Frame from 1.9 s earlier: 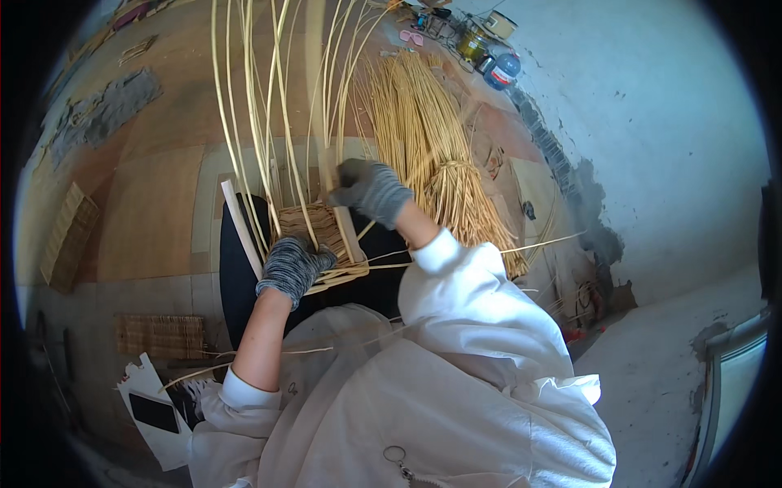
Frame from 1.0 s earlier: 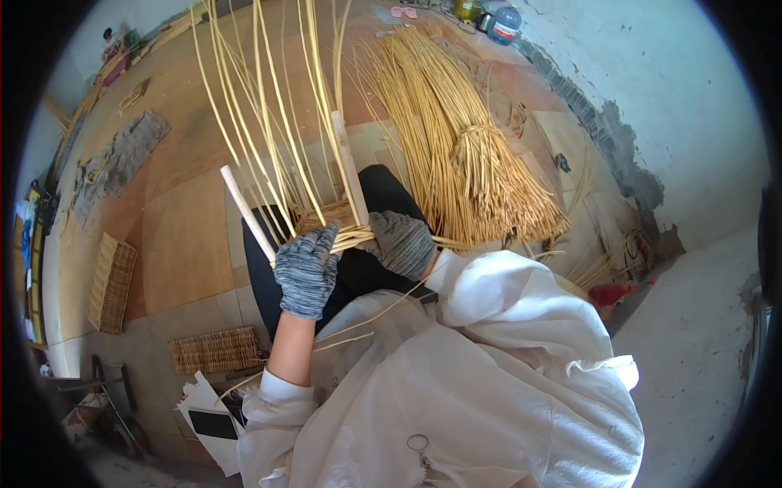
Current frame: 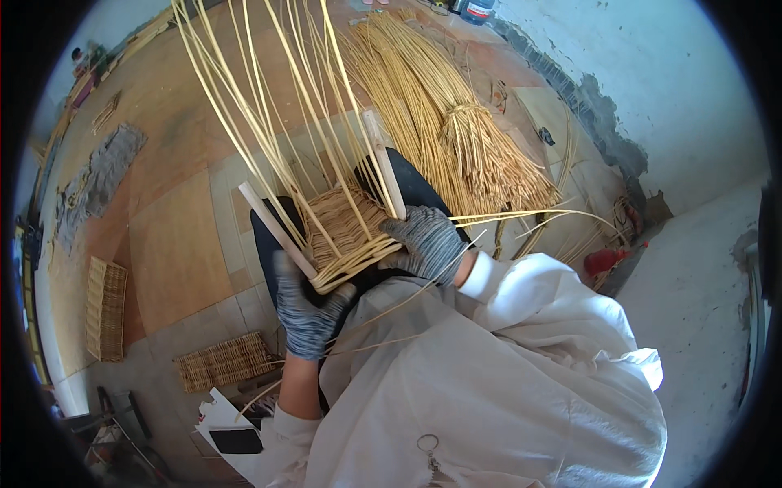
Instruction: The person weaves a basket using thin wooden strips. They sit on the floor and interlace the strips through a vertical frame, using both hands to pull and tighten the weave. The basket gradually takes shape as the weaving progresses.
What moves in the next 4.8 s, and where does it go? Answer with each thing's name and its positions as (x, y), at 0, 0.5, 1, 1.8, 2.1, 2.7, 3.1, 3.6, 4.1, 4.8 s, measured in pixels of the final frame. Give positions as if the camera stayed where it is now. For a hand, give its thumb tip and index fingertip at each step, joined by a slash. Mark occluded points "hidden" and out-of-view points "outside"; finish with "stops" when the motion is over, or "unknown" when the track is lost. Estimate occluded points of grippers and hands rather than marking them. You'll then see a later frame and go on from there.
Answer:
partly woven wicker basket: (342, 232) (353, 230) (371, 221) (365, 231) (362, 226) (366, 214) (393, 197) (374, 210) (376, 220) (384, 226)
left hand: (351, 278)/(311, 244) (335, 285)/(321, 268) (377, 229)/(351, 206) (393, 215)/(388, 213) (388, 216)/(386, 214) (399, 280)/(377, 256) (352, 284)/(332, 250) (288, 245)/(290, 225) (309, 267)/(302, 256) (304, 262)/(301, 254)
right hand: (383, 268)/(389, 230) (404, 260)/(403, 215) (397, 254)/(410, 230) (435, 251)/(424, 235) (423, 230)/(427, 225) (438, 237)/(422, 218) (449, 196)/(435, 188) (390, 219)/(378, 202) (280, 187)/(262, 153) (335, 246)/(339, 246)

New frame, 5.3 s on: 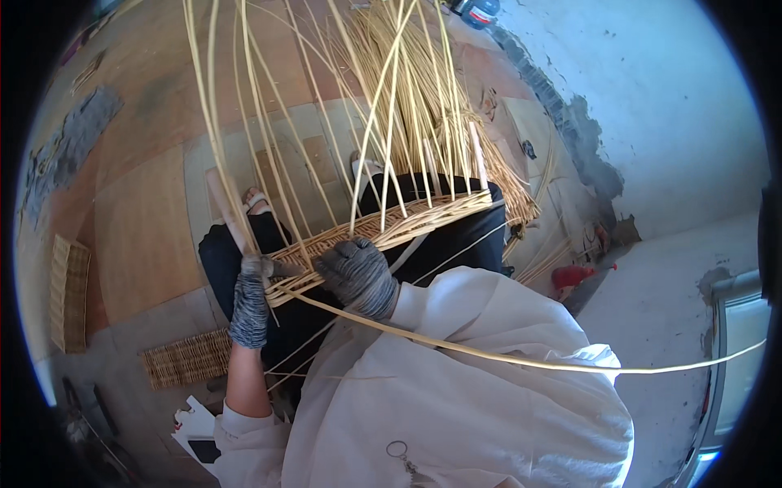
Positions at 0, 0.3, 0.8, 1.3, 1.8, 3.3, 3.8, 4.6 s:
partly woven wicker basket: (381, 234) (367, 240) (345, 231) (345, 231) (345, 231) (345, 231) (345, 231) (325, 246)
small bunch of thin wicker strips: (330, 332) (330, 332) (371, 286) (407, 276) (375, 256) outside hidden hidden
single long wicker strip: hidden hidden (362, 301) (387, 313) (583, 380) (454, 242) (585, 198) (313, 202)
left hand: (252, 257)/(272, 259) (250, 243)/(268, 235) (292, 377)/(278, 356) (390, 322)/(392, 304) (366, 329)/(351, 315) outside (192, 376)/(182, 364) (280, 296)/(279, 290)
right hand: (332, 286)/(320, 263) (325, 371)/(296, 354) (499, 197)/(492, 193) (419, 289)/(401, 297) (466, 437)/(440, 419) (349, 266)/(298, 251) (558, 170)/(551, 161) (285, 264)/(259, 262)

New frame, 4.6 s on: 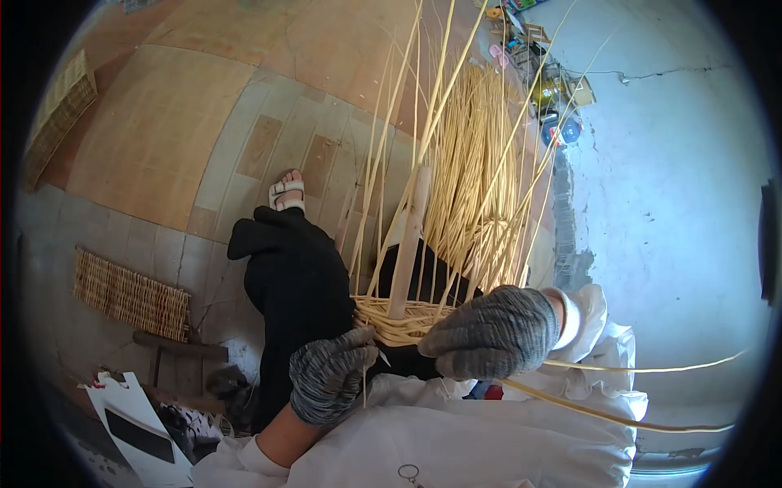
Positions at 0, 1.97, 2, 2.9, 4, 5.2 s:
partly woven wicker basket: (409, 317) (459, 329) (459, 330) (458, 330) (445, 327) (420, 324)
single long wicker strip: (574, 366) (569, 342) (569, 342) (552, 353) (531, 351) (473, 347)
left hand: (364, 358)/(372, 355) (375, 370)/(354, 350) (372, 372)/(351, 352) (372, 363)/(357, 348) (365, 352)/(348, 342) (323, 393)/(296, 330)
right hand: (469, 373)/(439, 359) (467, 365)/(447, 321) (467, 372)/(445, 326) (416, 370)/(423, 318) (423, 348)/(431, 332) (380, 367)/(396, 344)

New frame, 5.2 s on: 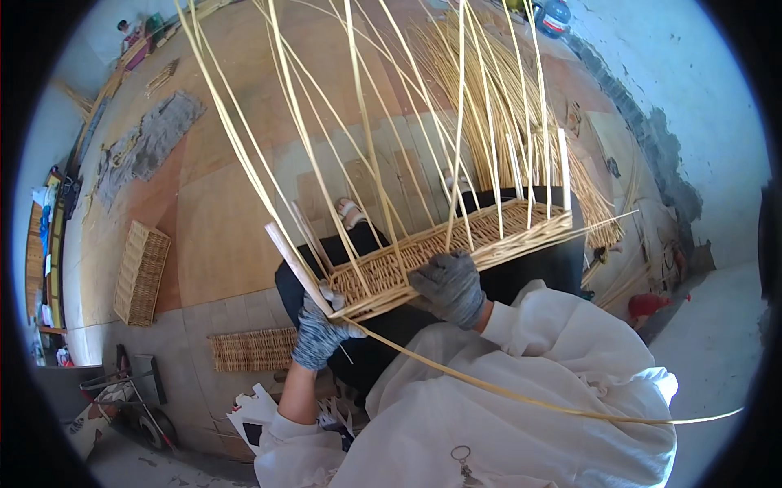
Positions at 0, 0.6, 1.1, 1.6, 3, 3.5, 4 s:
partly woven wicker basket: (442, 254) (445, 253) (449, 247) (454, 246) (465, 239) (448, 239) (453, 244)
left hand: (363, 336)/(330, 294) (324, 316)/(296, 306) (400, 276)/(390, 270) (376, 257)/(357, 247) (433, 272)/(426, 234) (444, 273)/(410, 219) (444, 268)/(427, 238)
right hand: (416, 304)/(416, 277) (462, 242)/(460, 240) (382, 201)/(371, 153) (493, 219)/(487, 217) (488, 268)/(485, 245) (417, 148)/(411, 135) (515, 229)/(513, 200)

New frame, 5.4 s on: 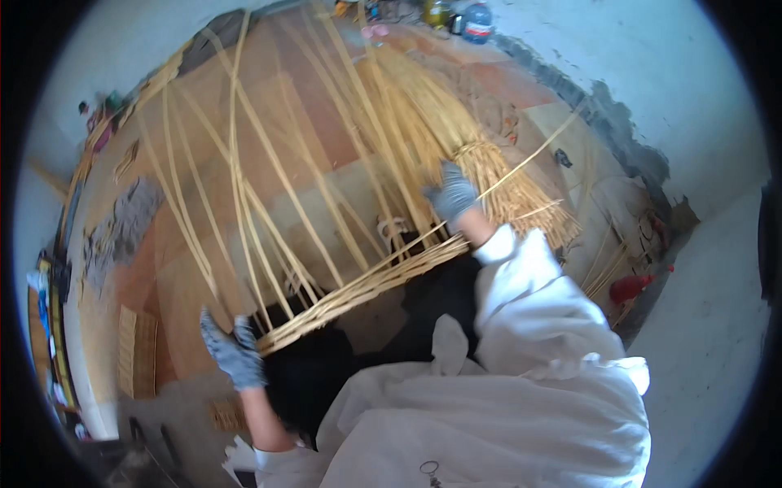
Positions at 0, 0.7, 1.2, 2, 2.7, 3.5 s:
partly woven wicker basket: (364, 288) (377, 307) (380, 284) (385, 277) (375, 288) (368, 278)
purple-handled pruning shears: hidden hidden (535, 325) (496, 343) (480, 313) (397, 295)
left hand: (238, 318)/(207, 311) (347, 346)/(338, 321) (322, 317)/(304, 296) (364, 300)/(347, 279) (465, 356)/(460, 350) (380, 267)/(374, 257)
right hand: (418, 181)/(429, 178) (392, 328)/(385, 302) (365, 293)/(359, 275) (500, 342)/(504, 341) (460, 337)/(452, 310) (410, 319)/(419, 275)

